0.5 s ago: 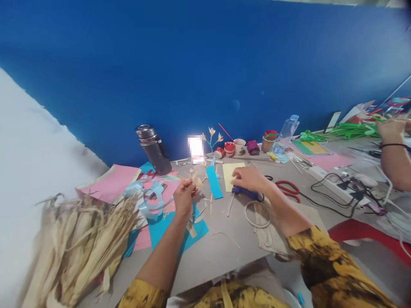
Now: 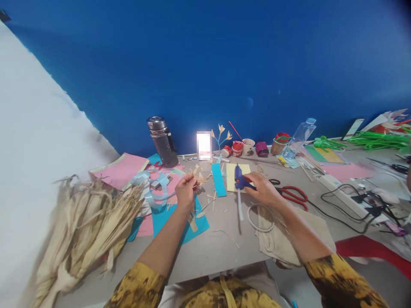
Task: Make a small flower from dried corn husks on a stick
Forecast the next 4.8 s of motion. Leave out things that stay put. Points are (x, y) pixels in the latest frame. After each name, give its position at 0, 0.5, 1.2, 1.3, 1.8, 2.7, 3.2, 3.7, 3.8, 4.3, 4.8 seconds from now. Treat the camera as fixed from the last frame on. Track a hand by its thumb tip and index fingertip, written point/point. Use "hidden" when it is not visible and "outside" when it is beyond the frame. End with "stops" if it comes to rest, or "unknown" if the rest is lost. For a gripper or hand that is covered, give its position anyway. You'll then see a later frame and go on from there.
corn husk flower on a stick: (198, 176) (199, 179) (202, 181) (202, 181) (203, 181) (203, 181) (203, 181) (204, 182) (204, 181) (202, 180) (209, 181)
blue hot glue gun: (241, 180) (225, 188) (224, 192) (223, 191) (223, 191) (223, 191) (223, 192) (222, 192) (222, 192) (233, 185) (233, 197)
left hand: (198, 176)/(195, 177) (197, 177)/(194, 179) (200, 180)/(199, 181) (200, 180)/(199, 181) (201, 181)/(200, 181) (202, 180)/(199, 181) (201, 180)/(199, 181) (202, 180)/(200, 181) (202, 179)/(199, 181) (200, 178)/(197, 178) (207, 179)/(204, 179)
right hand: (245, 187)/(242, 180) (223, 195)/(226, 196) (221, 199)/(227, 198) (220, 199)/(226, 198) (221, 199)/(227, 198) (221, 199)/(229, 198) (221, 199)/(230, 200) (221, 200)/(229, 200) (221, 199)/(229, 199) (236, 193)/(237, 189) (225, 187)/(223, 183)

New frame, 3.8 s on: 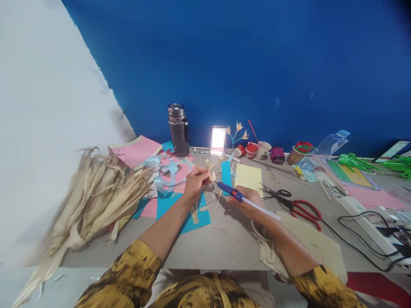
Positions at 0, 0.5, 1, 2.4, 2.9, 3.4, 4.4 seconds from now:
corn husk flower on a stick: (213, 176) (211, 174) (218, 177) (225, 178) (226, 178) (222, 176) (222, 175)
blue hot glue gun: (230, 191) (242, 186) (242, 197) stops
left hand: (211, 174)/(208, 174) (210, 172)/(206, 172) (217, 175)/(214, 174) (223, 184)/(223, 183) (225, 184)/(222, 183) (223, 181)/(220, 181) (222, 180)/(220, 182)
right hand: (227, 198)/(235, 200) (244, 194)/(245, 190) (233, 186)/(232, 182) (230, 178)/(231, 181) (230, 178)/(231, 181) (226, 179)/(225, 180) (224, 180)/(223, 183)

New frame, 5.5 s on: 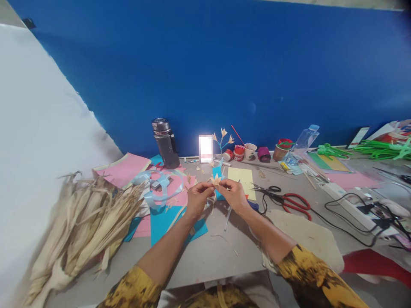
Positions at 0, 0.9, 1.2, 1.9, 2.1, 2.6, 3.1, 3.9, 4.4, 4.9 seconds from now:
corn husk flower on a stick: (216, 181) (212, 188) (213, 189) (215, 185) stops
left hand: (215, 188)/(213, 188) (213, 196)/(213, 194) (214, 196)/(213, 194) (216, 194)/(215, 194) (218, 195)/(219, 196) (218, 191)/(216, 192) (217, 191)/(217, 192) (211, 187)/(212, 189) stops
right hand: (216, 186)/(216, 189) (213, 194)/(217, 193) (213, 194)/(217, 192) (218, 191)/(219, 191) (220, 184)/(222, 188) (221, 182)/(223, 185) (220, 182)/(222, 186) (219, 184)/(221, 186) (216, 187)/(218, 189) (217, 187)/(218, 189)

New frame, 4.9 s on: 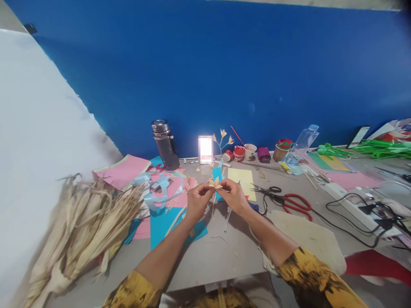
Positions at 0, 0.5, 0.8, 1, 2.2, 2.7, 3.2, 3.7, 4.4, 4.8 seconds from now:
left hand: (214, 189)/(214, 191) (212, 188)/(214, 189) (207, 187)/(210, 189) (206, 187)/(208, 189) (210, 186)/(209, 188) (212, 188)/(212, 190) (213, 191)/(214, 193) (213, 193)/(214, 195) (210, 188)/(210, 188) (213, 189)/(211, 185)
right hand: (217, 188)/(218, 190) (217, 188)/(215, 189) (216, 191)/(211, 189) (214, 193)/(210, 188) (217, 189)/(212, 189) (217, 188)/(214, 189) (216, 190)/(218, 191) (215, 190)/(218, 192) (215, 189)/(216, 190) (221, 183)/(222, 189)

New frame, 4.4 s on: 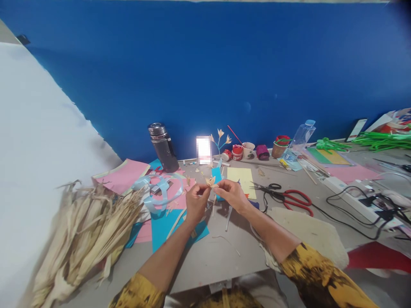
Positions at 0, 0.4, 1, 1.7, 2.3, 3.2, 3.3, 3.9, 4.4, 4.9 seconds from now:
corn husk flower on a stick: (211, 182) (215, 181) (219, 177) (221, 177) (222, 177) (216, 182) (215, 183) (205, 181) stops
left hand: (209, 188)/(210, 188) (212, 188)/(210, 185) (201, 182)/(199, 185) (209, 186)/(210, 184) (212, 195)/(206, 200) (215, 191)/(216, 191) (216, 192)/(216, 192) (210, 188)/(206, 189) (210, 186)/(210, 189) (209, 186)/(211, 187)
right hand: (214, 189)/(216, 189) (219, 183)/(221, 188) (223, 180)/(226, 184) (225, 181)/(227, 183) (226, 179)/(228, 182) (221, 185)/(222, 190) (220, 186)/(222, 190) (217, 189)/(219, 192) stops

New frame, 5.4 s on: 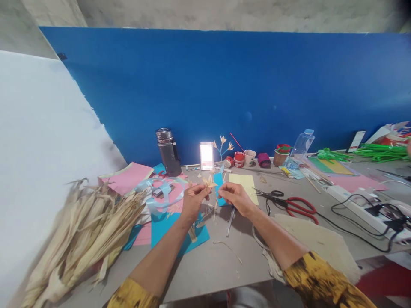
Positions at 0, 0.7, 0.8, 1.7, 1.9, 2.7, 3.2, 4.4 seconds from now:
corn husk flower on a stick: (209, 182) (208, 182) (208, 182) (214, 187) (213, 186) (216, 191) (219, 186) (218, 188)
left hand: (211, 188)/(211, 192) (211, 188)/(211, 192) (211, 188)/(211, 192) (216, 192)/(214, 194) (214, 191)/(212, 193) (219, 196)/(217, 203) (218, 192)/(220, 196) (219, 192)/(217, 198)

